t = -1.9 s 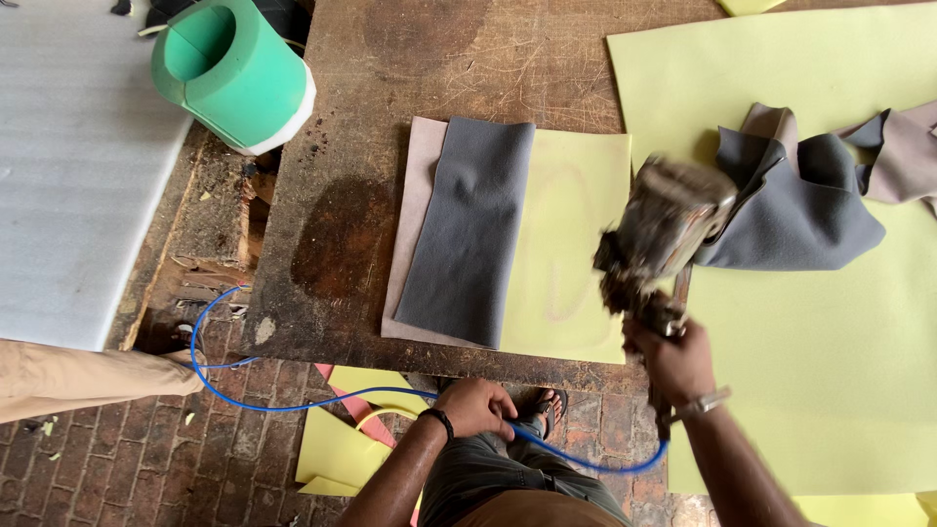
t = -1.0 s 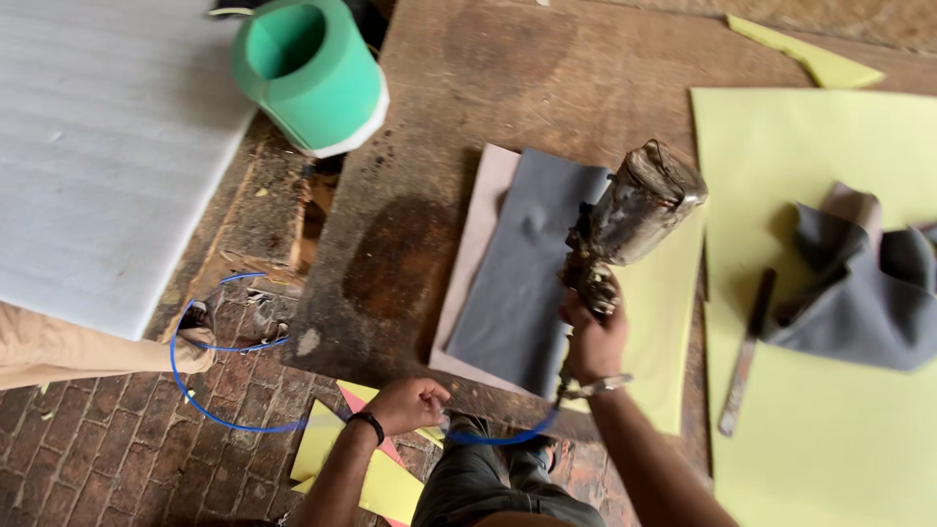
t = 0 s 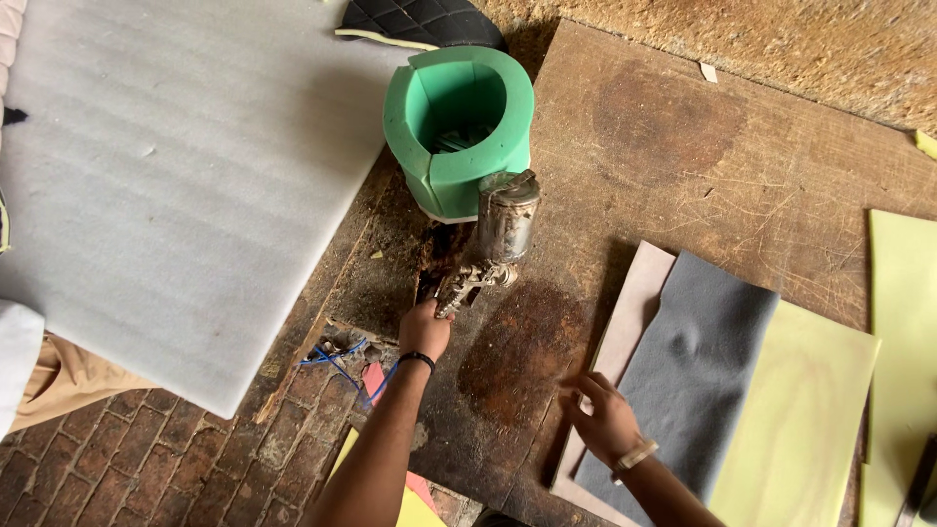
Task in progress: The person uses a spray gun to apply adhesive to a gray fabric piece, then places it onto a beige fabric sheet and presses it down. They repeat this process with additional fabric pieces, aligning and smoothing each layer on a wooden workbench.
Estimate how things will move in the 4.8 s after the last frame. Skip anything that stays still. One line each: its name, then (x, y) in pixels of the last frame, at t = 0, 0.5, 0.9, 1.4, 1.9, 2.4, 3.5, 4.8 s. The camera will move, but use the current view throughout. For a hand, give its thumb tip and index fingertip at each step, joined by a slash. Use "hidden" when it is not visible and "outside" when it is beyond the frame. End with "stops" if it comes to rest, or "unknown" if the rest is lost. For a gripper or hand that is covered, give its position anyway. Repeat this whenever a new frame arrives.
metal spray gun with blue hose: (495, 255) (497, 243) (501, 211) stops
beige and gray fabric square: (681, 381) (681, 381) (676, 363) (694, 373) (686, 378) (705, 381) (715, 356) (715, 356)
left hand: (442, 315)/(439, 308) (462, 319)/(465, 290) (615, 384)/(624, 361) (747, 444)/(747, 425) outside (770, 474)/(768, 423) (749, 294)/(751, 263) (735, 400)/(725, 351)
right hand: (563, 398)/(560, 382) (591, 430)/(596, 401) (653, 435)/(646, 421) outside/(860, 526) outside outside (788, 306)/(825, 275) (801, 502)/(848, 484)

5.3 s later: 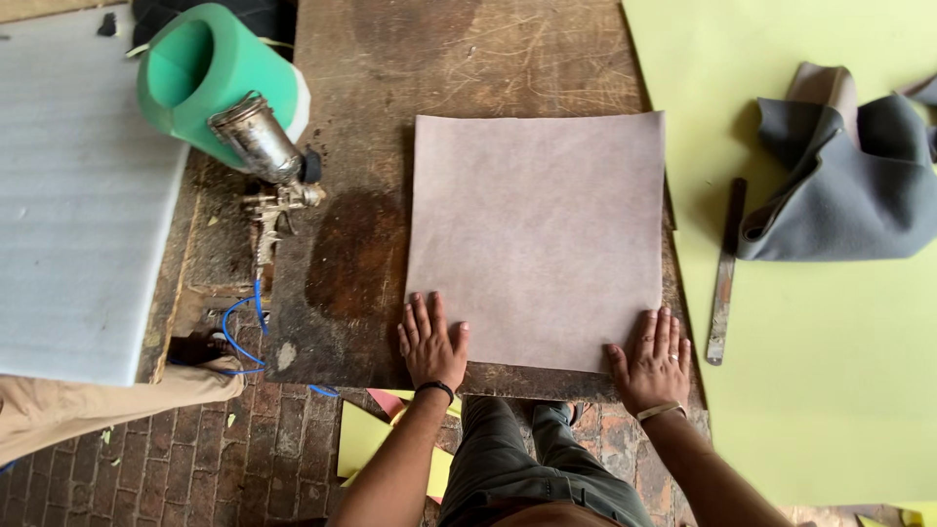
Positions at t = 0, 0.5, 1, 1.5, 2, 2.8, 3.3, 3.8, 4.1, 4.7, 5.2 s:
beige and gray fabric square: (536, 242) (536, 242) (536, 242) (547, 236) outside outside outside hidden hidden hidden hidden
large yellow foam sheet: (834, 278) (834, 278) (834, 278) (834, 278) (834, 278) (834, 278) (834, 278) (834, 278) (834, 278) (882, 263) (736, 221)
left hand: (467, 321)/(434, 288) (473, 302)/(460, 261) (477, 165)/(458, 126) (467, 208)/(444, 190) (702, 450)/(708, 430) outside (605, 391)/(603, 385) (635, 315)/(617, 291) (661, 277)/(639, 289) (584, 256)/(575, 253) (400, 211)/(394, 211)
right hand: (613, 344)/(659, 309) (573, 345)/(587, 301) (570, 292)/(632, 269) (640, 310)/(642, 305) outside outside outside outside (777, 476)/(800, 478) (809, 426)/(810, 424) (615, 345)/(608, 343)

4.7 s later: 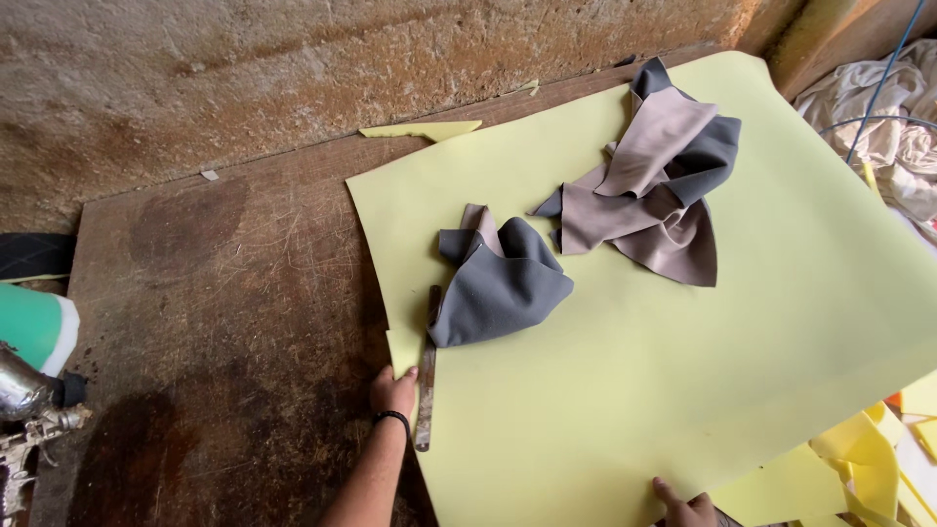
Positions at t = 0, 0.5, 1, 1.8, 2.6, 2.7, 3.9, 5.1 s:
large yellow foam sheet: (644, 300) (544, 308) (535, 301) (502, 267) (501, 317) (497, 312) (530, 248) (542, 299)
tapered yellow foam scrap: (432, 130) (432, 130) (432, 130) (432, 130) (412, 160) (402, 182) (329, 292) (329, 292)
left hand: (415, 369)/(409, 369) (233, 381)/(229, 383) (245, 336)/(240, 332) (299, 252)/(268, 236) (360, 153)/(360, 148) (351, 139)/(348, 131) (301, 421)/(241, 415) (245, 468)/(236, 476)
right hand: (656, 463)/(661, 460) (467, 445)/(467, 445) (590, 370)/(590, 376) (529, 161)/(521, 107) (548, 162)/(542, 150) (549, 159)/(543, 155) (619, 298)/(648, 297) (621, 420)/(635, 436)

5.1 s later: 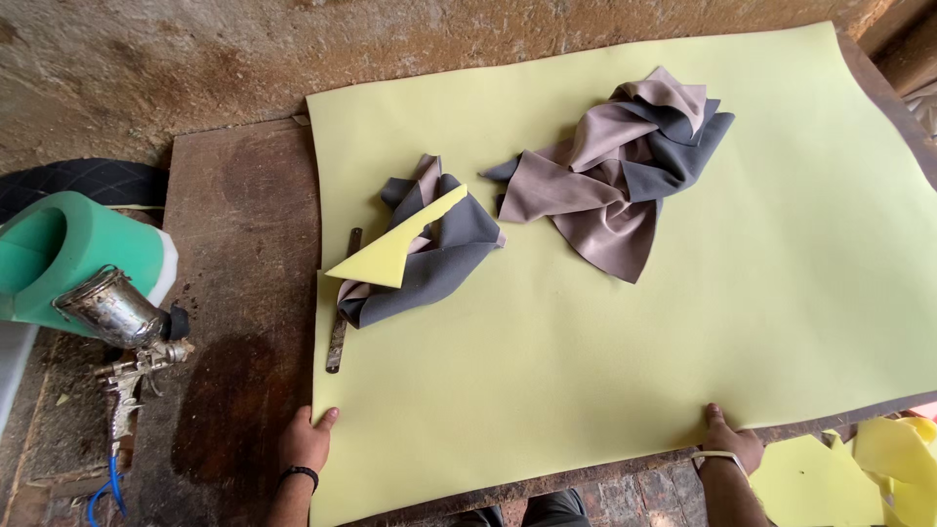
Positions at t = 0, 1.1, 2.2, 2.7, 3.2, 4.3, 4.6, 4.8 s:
large yellow foam sheet: (615, 278) (592, 262) stops
long flat metal blade: (344, 300) (344, 300) (288, 348) (274, 348) stops
tapered yellow foam scrap: (392, 246) (546, 305) hidden hidden hidden hidden hidden hidden
beige and gray fabric square: (425, 252) (425, 252) (423, 235) (514, 99) (507, 209) (474, 297) (467, 287) (463, 298)
left hand: (334, 412)/(322, 419) (501, 355)/(501, 347) (272, 408)/(252, 398) (362, 346)/(360, 337) (485, 301)/(466, 286) (397, 388)/(370, 390) (423, 373)/(409, 359) (375, 348)/(374, 342)
right hand: (709, 407)/(719, 423) (532, 316)/(528, 304) (452, 265)/(459, 256) (543, 165)/(553, 153) (493, 323)/(497, 308) (579, 328)/(587, 302) (521, 331)/(545, 315) (527, 320)/(531, 322)

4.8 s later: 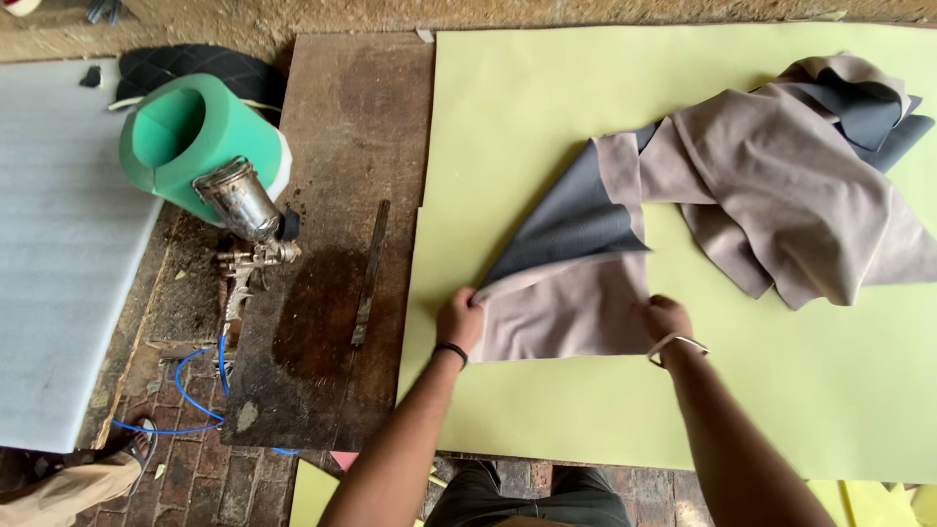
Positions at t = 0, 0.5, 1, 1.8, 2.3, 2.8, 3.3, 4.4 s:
beige and gray fabric square: (568, 271) (549, 323) (536, 345) (540, 344) (536, 341) (534, 343) (528, 340) (530, 324)
left hand: (477, 299)/(476, 294) (423, 369)/(425, 367) (402, 387)/(398, 379) (403, 383)/(398, 377) (399, 386)/(396, 377) (414, 373)/(398, 356) (436, 241)/(427, 235) (424, 223)/(415, 213)
right hand: (634, 310)/(637, 312) (655, 401)/(652, 402) (645, 431)/(652, 433) (647, 436)/(639, 423) (630, 445)/(642, 445) (636, 413)/(667, 410) (626, 277)/(656, 270) (634, 230)/(641, 231)

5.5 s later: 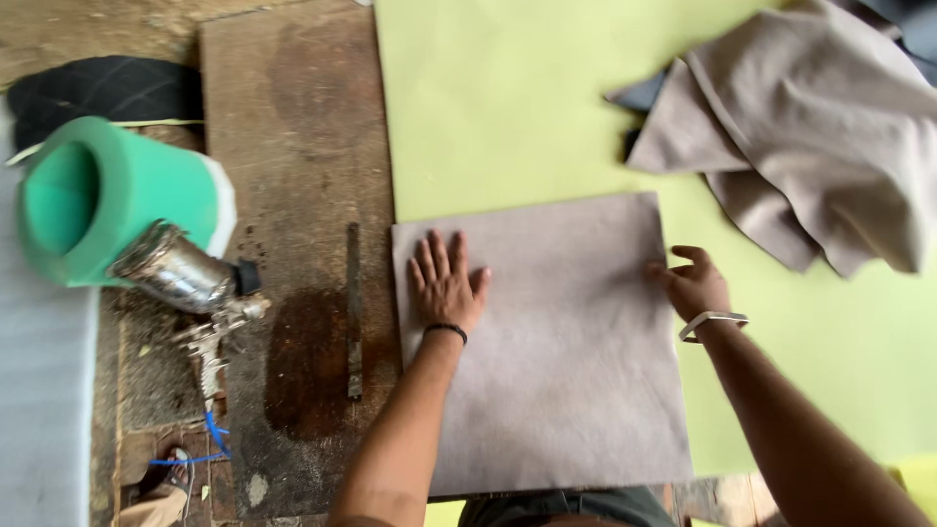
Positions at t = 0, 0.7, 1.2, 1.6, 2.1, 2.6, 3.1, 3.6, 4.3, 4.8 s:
long flat metal blade: (353, 310) (353, 310) (353, 310) (351, 313) (443, 297) (495, 233) (473, 222) (511, 225) (642, 203) (744, 189)
beige and gray fabric piece: (827, 132) (827, 132) (827, 132) (827, 132) (827, 132) (827, 132) (827, 132) (827, 132) (827, 132) (853, 106)
left hand: (487, 273)/(455, 235) (614, 462)/(622, 396) (487, 431)/(471, 378) (356, 408)/(327, 398) (459, 409)/(462, 405) (450, 257)/(405, 227) (446, 259)/(404, 229) (444, 258)/(404, 228) (443, 253)/(405, 223) (441, 250)/(405, 220)
right hand: (652, 270)/(678, 253) (678, 464)/(697, 448) (509, 467)/(501, 420) (459, 514)/(457, 502) (462, 406)/(463, 386) (563, 252)/(554, 245) (533, 205)/(525, 206) (578, 203)/(557, 205) (730, 190)/(702, 184) (846, 186)/(819, 171)

